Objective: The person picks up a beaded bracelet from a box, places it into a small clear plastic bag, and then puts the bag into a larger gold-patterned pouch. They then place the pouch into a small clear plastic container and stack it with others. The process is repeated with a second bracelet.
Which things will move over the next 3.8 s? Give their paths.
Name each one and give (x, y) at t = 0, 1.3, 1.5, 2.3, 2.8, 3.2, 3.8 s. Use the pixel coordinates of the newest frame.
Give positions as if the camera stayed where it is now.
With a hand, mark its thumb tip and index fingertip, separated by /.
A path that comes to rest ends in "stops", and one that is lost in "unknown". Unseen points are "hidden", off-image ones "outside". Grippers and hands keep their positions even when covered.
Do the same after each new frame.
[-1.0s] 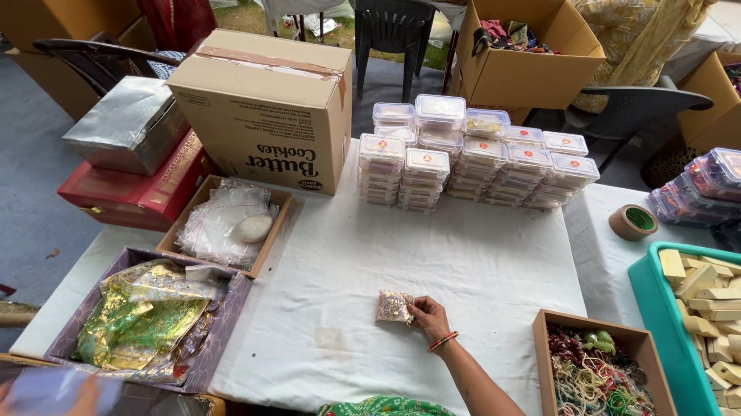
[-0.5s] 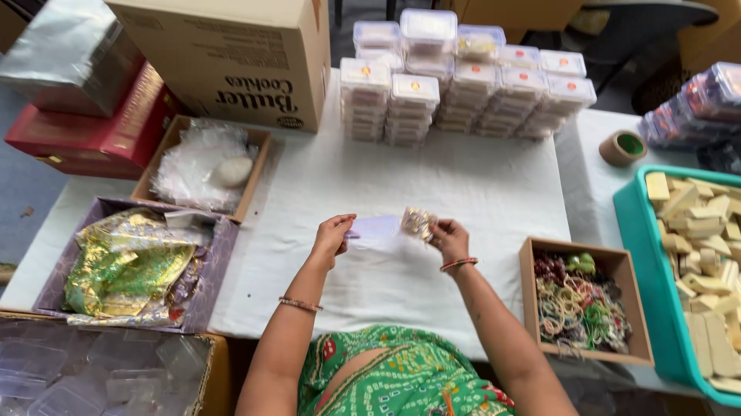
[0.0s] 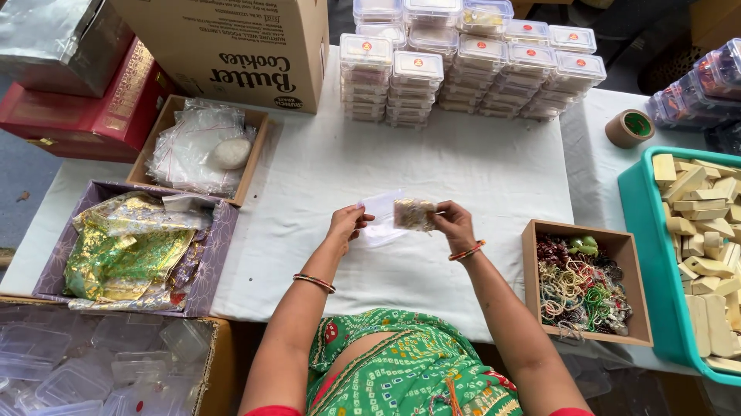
small gold-patterned pouch: (415, 215) (392, 220) stops
left hand: (363, 208)/(367, 209) (381, 237)/(385, 223) (377, 243)/(384, 226) stops
right hand: (433, 212)/(433, 208) (401, 224)/(403, 220) (406, 231)/(419, 212) (405, 241)/(406, 217) (403, 229)/(405, 203) (393, 237)/(402, 202) (384, 239)/(392, 199)

